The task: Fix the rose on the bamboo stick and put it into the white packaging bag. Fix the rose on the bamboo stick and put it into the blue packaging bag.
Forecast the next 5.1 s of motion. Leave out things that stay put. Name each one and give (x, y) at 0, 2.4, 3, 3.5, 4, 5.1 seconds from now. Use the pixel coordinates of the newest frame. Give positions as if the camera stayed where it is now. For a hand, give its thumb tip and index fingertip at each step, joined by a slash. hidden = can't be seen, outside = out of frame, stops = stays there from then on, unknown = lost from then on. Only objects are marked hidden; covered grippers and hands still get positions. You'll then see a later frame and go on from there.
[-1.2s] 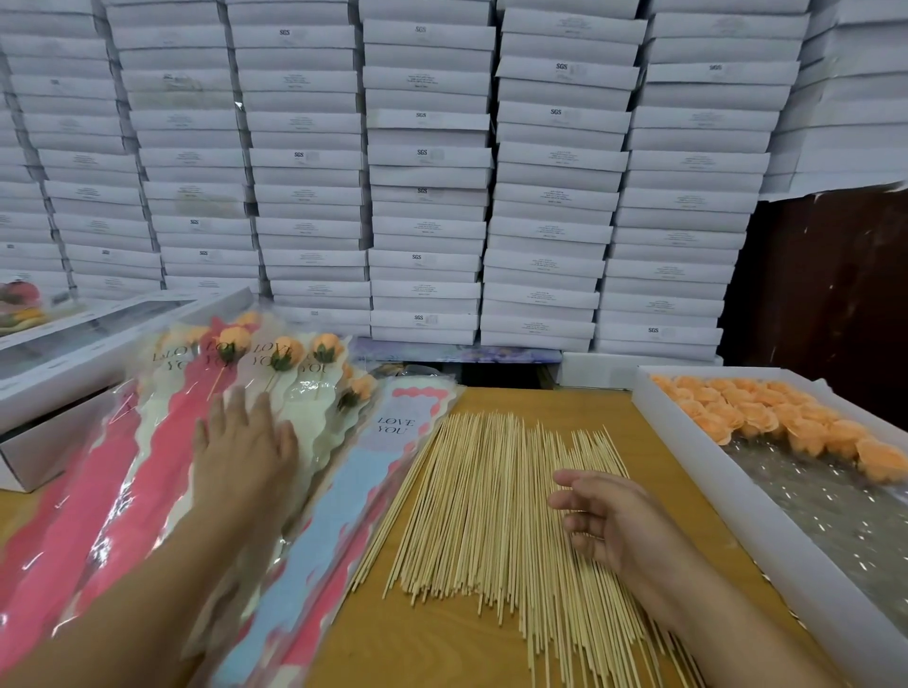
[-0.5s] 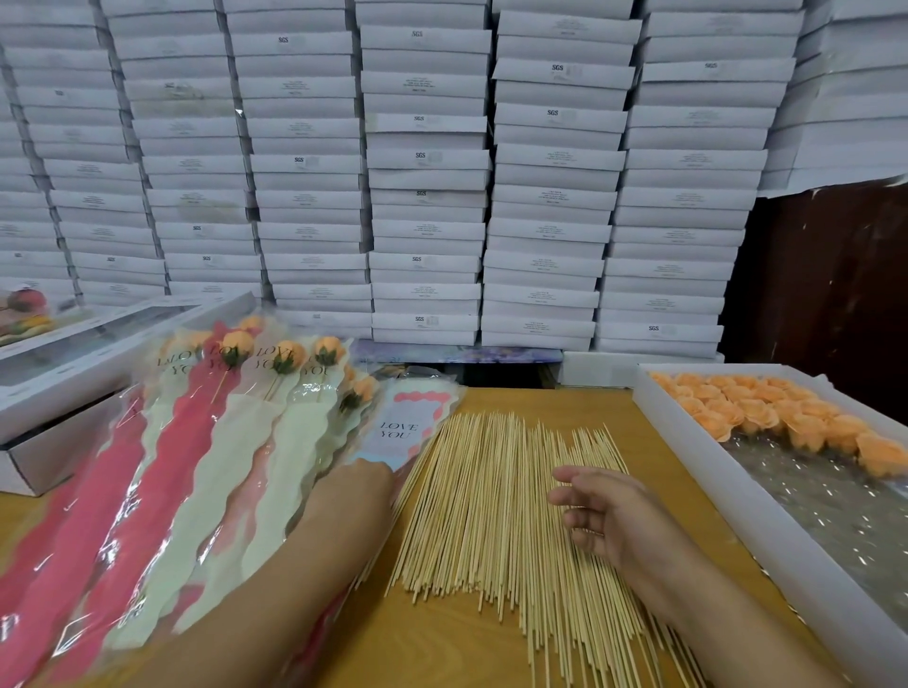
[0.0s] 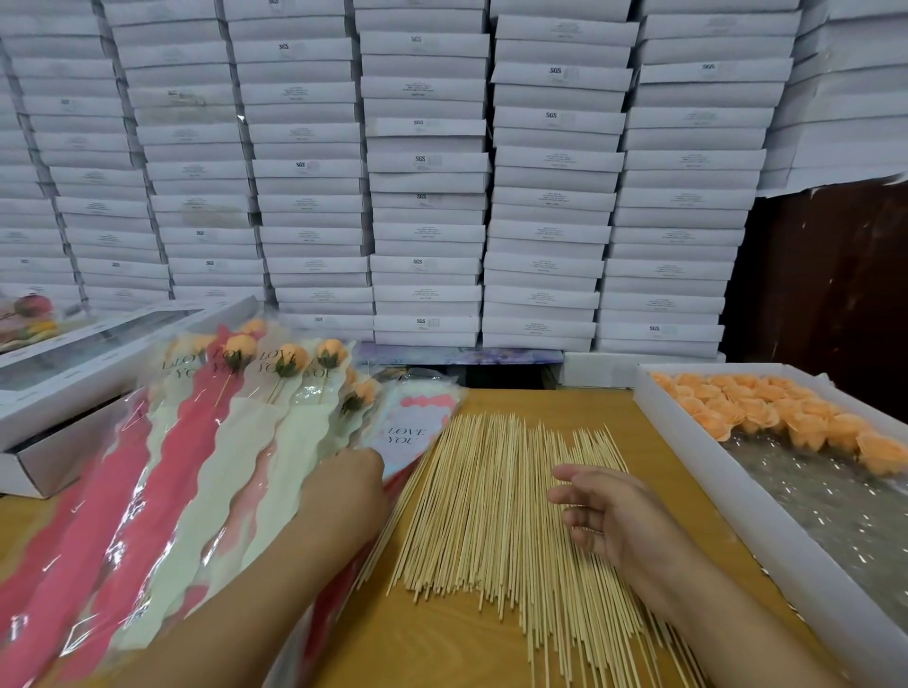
blue LOVE YOU packaging bag: (397, 443) hidden (548, 572) (533, 584) (537, 579) (526, 592)
orange rose head: (714, 424) (714, 424) (714, 424) (714, 424) (714, 424) (559, 452)

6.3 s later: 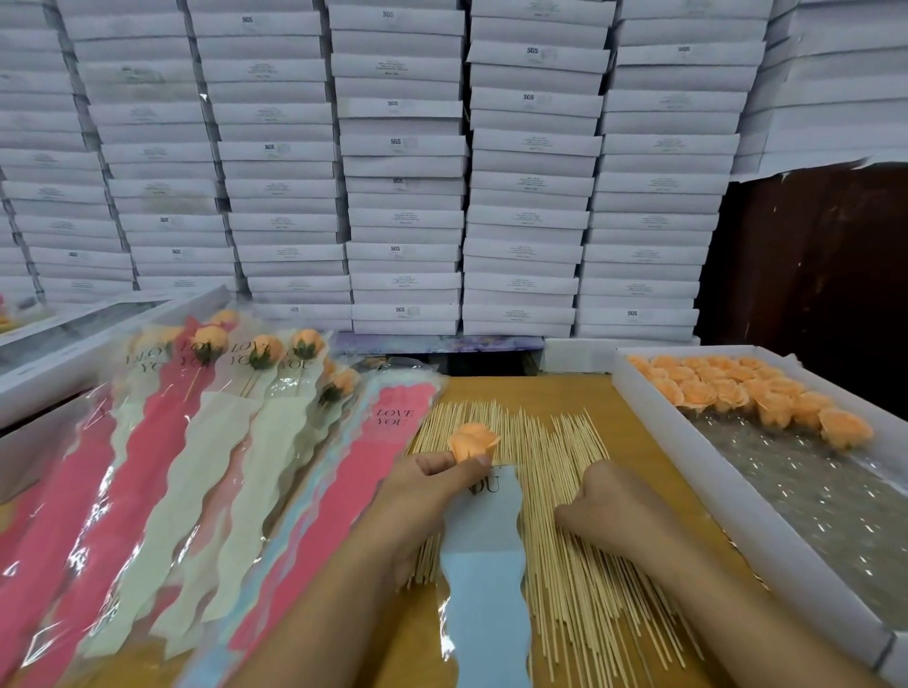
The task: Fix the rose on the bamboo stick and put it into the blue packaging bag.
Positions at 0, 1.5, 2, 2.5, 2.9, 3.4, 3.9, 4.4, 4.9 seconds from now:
blue LOVE YOU packaging bag: (485, 582) (507, 552) (505, 550) (503, 568) stops
orange rose head: (472, 443) (379, 408) (379, 410) (428, 444) (419, 447) (368, 412) (371, 412) (378, 412) (387, 417)
left hand: (493, 456)/(492, 478) (401, 407)/(423, 413) (402, 408)/(423, 417) (443, 445)/(425, 445) (432, 450)/(419, 449) (401, 415)/(405, 422) (397, 410)/(404, 421) (404, 412)/(411, 428) (415, 417)/(420, 430)
right hand: (563, 510)/(587, 511) (536, 476)/(533, 495) (532, 476)/(530, 496) (538, 469)/(536, 487) (540, 465)/(540, 486) (533, 465)/(532, 481) (529, 475)/(528, 492) (528, 476)/(525, 496) (514, 486)/(523, 497)

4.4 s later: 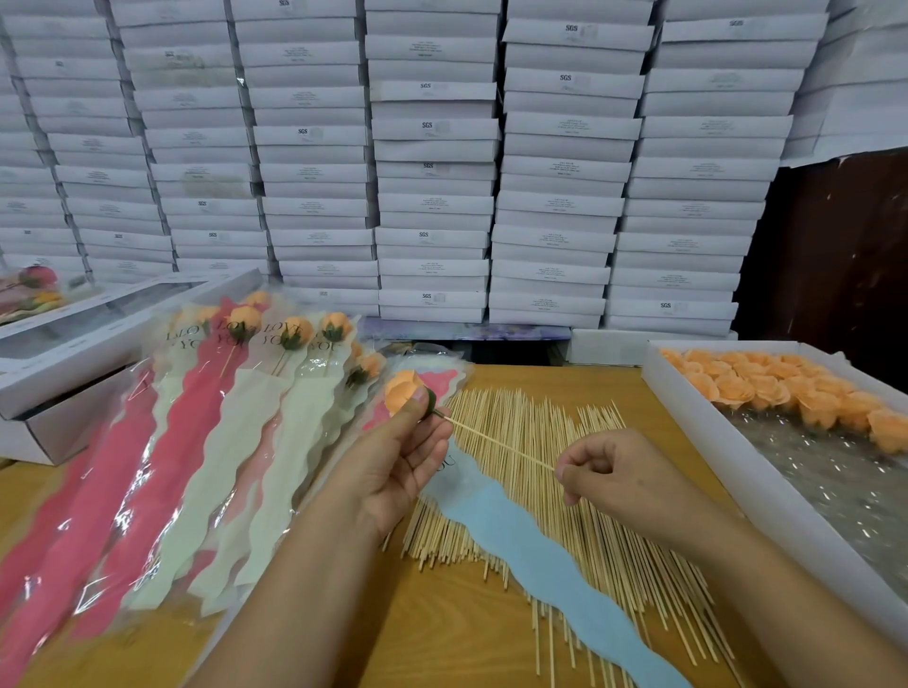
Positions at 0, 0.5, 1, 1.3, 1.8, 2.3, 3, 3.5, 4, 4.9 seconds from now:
blue LOVE YOU packaging bag: (532, 550) (532, 550) (532, 550) (532, 550) (532, 550) (533, 552) (533, 540) (534, 562) (540, 586) (529, 619)
orange rose head: (406, 393) (414, 398) (415, 395) (417, 395) (479, 334) (524, 325) (533, 310) (519, 325) (549, 316) (647, 277)
bamboo stick: (553, 470) (551, 473) (543, 468) (543, 474) (606, 498) (587, 498) (587, 492) (594, 498) (602, 492) (597, 458)
left hand: (431, 394)/(438, 410) (441, 400)/(447, 412) (441, 400)/(449, 412) (442, 399)/(452, 413) (402, 431)/(381, 426) (425, 456)/(391, 444) (442, 444)/(403, 375) (499, 443)/(495, 450) (565, 492)/(564, 492) (585, 545)/(579, 540)
right hand: (553, 464)/(550, 484) (539, 473)/(548, 484) (548, 465)/(549, 495) (548, 468)/(545, 500) (562, 449)/(547, 458) (556, 449)/(543, 446) (559, 445)/(544, 441) (558, 447)/(544, 447) (571, 437)/(558, 439) (599, 404)/(590, 396)

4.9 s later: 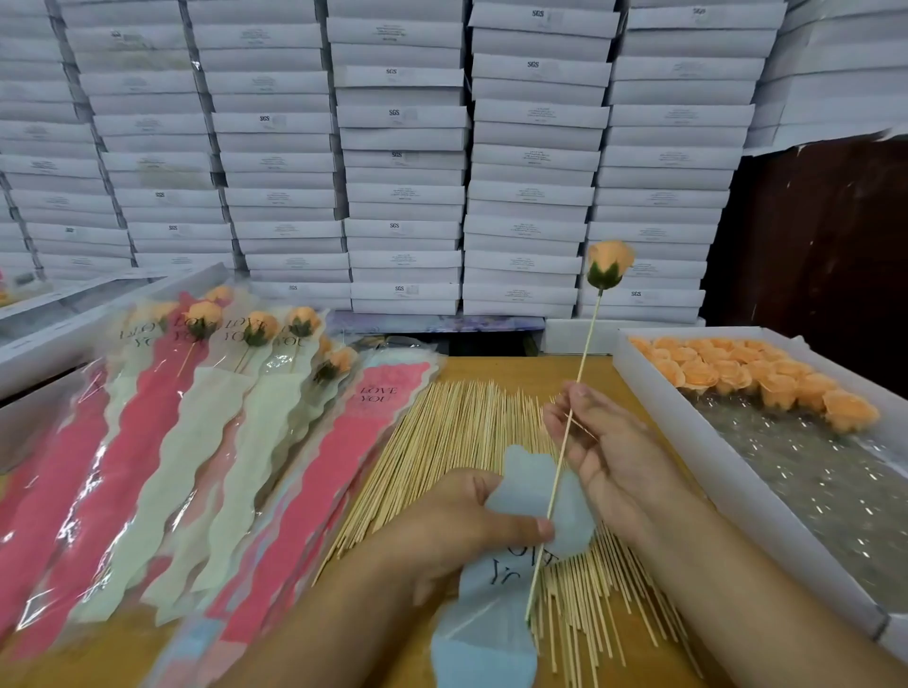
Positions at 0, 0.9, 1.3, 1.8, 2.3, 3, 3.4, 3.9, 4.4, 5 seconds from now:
blue LOVE YOU packaging bag: (494, 610) (486, 593) (482, 594) (465, 596) (464, 607) (462, 601) (460, 606) (458, 605) (484, 603) (481, 613)
orange rose head: (609, 264) (545, 273) (528, 283) (514, 274) (614, 138) (561, 164) (637, 70) (554, 152) (529, 198) (520, 215)
bamboo stick: (563, 447) (539, 465) (539, 473) (536, 461) (578, 333) (545, 353) (584, 267) (538, 343) (513, 371) (509, 389)
left hand: (550, 533)/(545, 528) (485, 458)/(488, 447) (478, 451)/(485, 444) (493, 466)/(482, 442) (502, 481)/(492, 455) (495, 473)/(482, 451) (497, 478)/(484, 456) (496, 475)/(484, 454) (499, 460)/(500, 455) (505, 479)/(495, 454)
right hand: (564, 392)/(555, 385) (528, 429)/(521, 425) (524, 438)/(514, 440) (523, 441)/(516, 437) (572, 311)/(567, 313) (542, 332)/(535, 333) (581, 265)/(575, 263) (531, 329)/(527, 331) (506, 363)/(500, 367) (501, 373)/(496, 377)

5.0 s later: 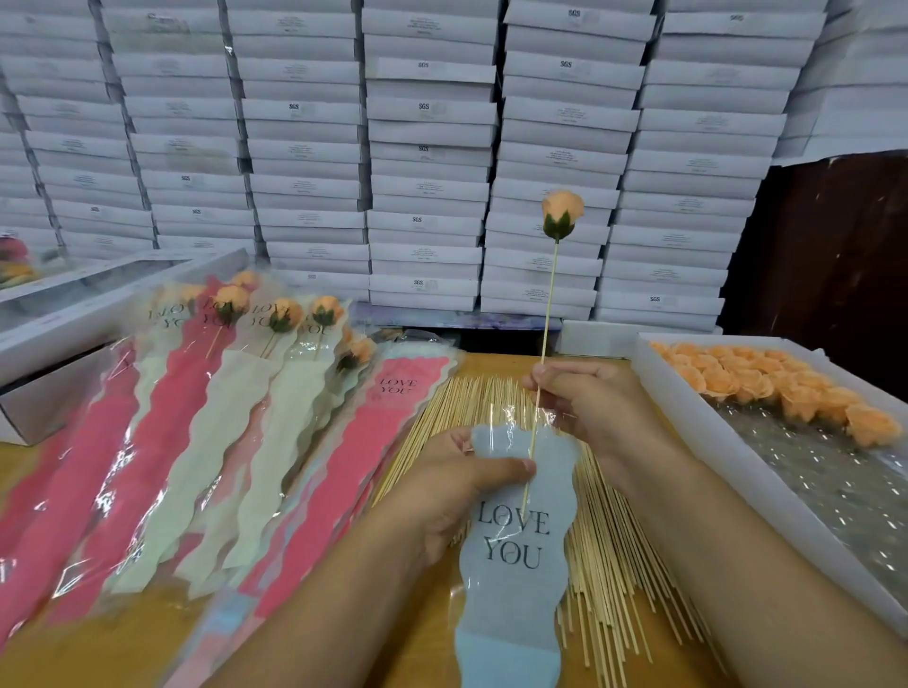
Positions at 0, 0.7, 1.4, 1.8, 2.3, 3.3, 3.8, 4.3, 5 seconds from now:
blue LOVE YOU packaging bag: (511, 603) (515, 607) (516, 608) (516, 606) (511, 607) (500, 603) (484, 607) (495, 604) (479, 610)
orange rose head: (560, 214) (543, 254) (556, 325) (546, 340) (532, 370) (507, 423) (506, 484) (518, 476) (506, 502)
bamboo stick: (539, 386) (528, 450) (532, 501) (532, 515) (532, 533) (508, 572) (482, 614) (498, 611) (478, 631)
left hand: (534, 474)/(523, 450) (527, 466)/(522, 451) (539, 475)/(533, 456) (543, 470)/(514, 451) (540, 474)/(519, 456) (526, 436)/(526, 442) (530, 454)/(520, 443) (536, 454)/(525, 434) (509, 441)/(517, 440)
right hand: (531, 370)/(526, 373) (522, 374)/(518, 378) (541, 369)/(533, 385) (530, 372)/(521, 387) (538, 361)/(535, 374) (516, 391)/(492, 405) (516, 401)/(489, 401) (533, 429)/(523, 396) (505, 439)/(489, 425)

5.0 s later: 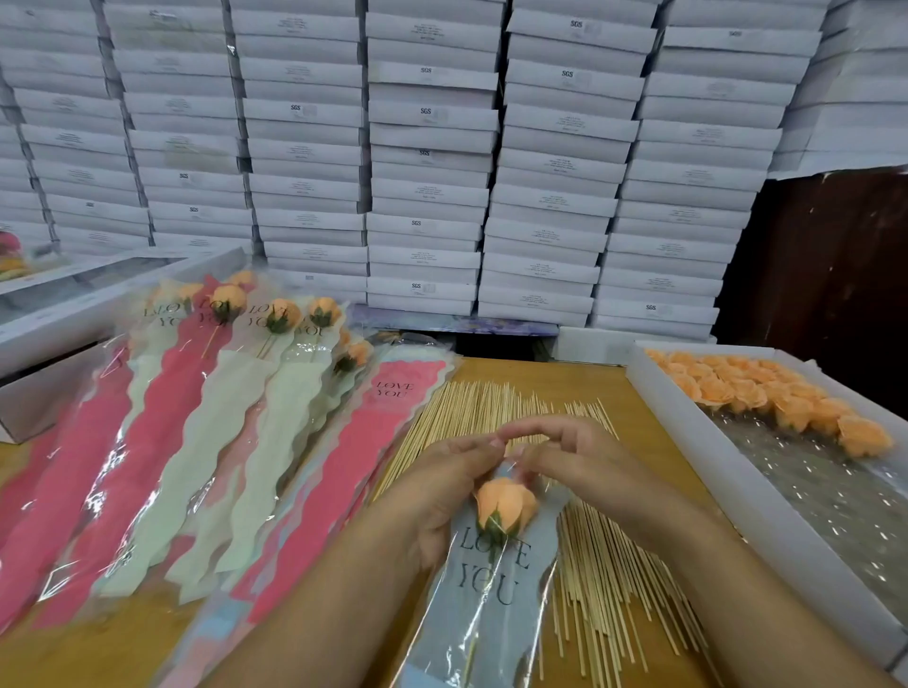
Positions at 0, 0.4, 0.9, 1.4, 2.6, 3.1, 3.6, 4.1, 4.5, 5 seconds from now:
blue LOVE YOU packaging bag: (475, 617) (489, 595) (514, 566) (516, 532) (527, 469) (270, 366) (218, 389) (219, 377) (215, 380) (200, 427)
orange rose head: (504, 508) (486, 486) (519, 424) (541, 361) (590, 306) (317, 214) (257, 272) (265, 278) (271, 284) (274, 287)
bamboo stick: (474, 638) (492, 616) (520, 524) (534, 423) (587, 356) (307, 255) (249, 309) (255, 314) (258, 321) (259, 323)
left hand: (507, 447)/(515, 446) (467, 410)/(479, 404) (501, 421)/(504, 441) (542, 478)/(537, 482) (524, 508)/(525, 496) (268, 406)/(266, 391) (221, 441)/(187, 376) (245, 420)/(220, 395) (280, 415)/(251, 384) (511, 466)/(489, 430)
right hand: (504, 445)/(488, 430) (525, 408)/(526, 397) (500, 459)/(496, 450) (529, 436)/(518, 439) (599, 388)/(563, 403) (604, 407)/(577, 412) (601, 405)/(576, 408) (599, 406)/(574, 409) (595, 407)/(573, 409) (582, 410)/(565, 412)

